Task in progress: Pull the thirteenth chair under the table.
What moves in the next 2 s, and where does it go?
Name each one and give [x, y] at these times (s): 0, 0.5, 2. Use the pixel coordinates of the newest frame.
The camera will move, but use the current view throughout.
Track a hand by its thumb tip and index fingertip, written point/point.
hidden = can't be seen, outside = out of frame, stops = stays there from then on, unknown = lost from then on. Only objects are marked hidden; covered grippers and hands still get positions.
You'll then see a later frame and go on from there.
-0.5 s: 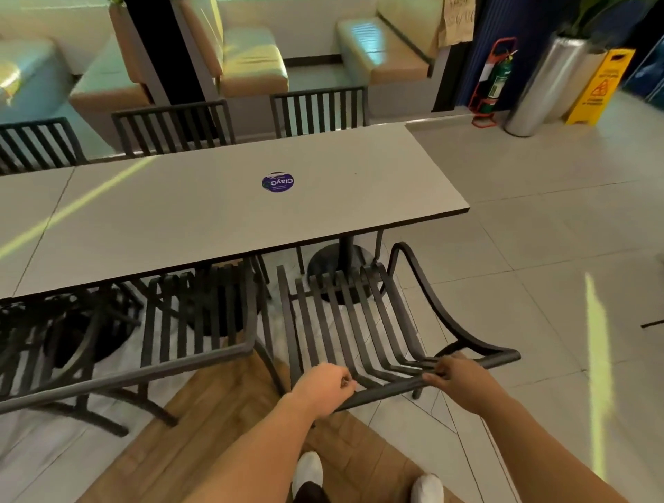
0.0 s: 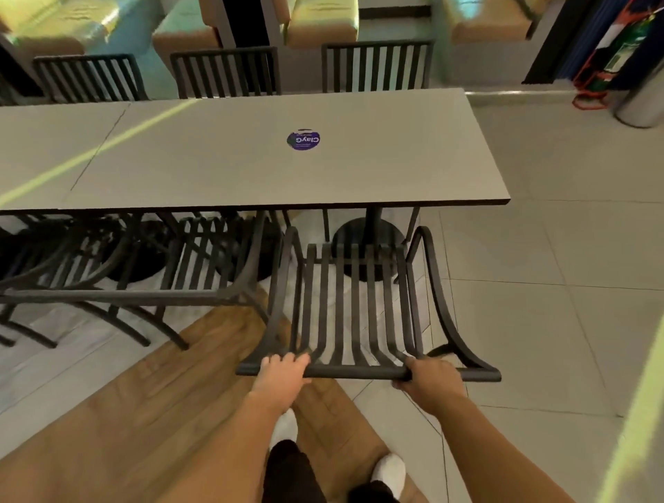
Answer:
dark slatted armchair: [356, 311] [376, 301] [400, 248]
left hand: [309, 375]/[305, 359] [328, 362]/[326, 348] [391, 273]/[373, 278]
right hand: [393, 379]/[406, 371] [416, 370]/[419, 352] [448, 282]/[454, 286]

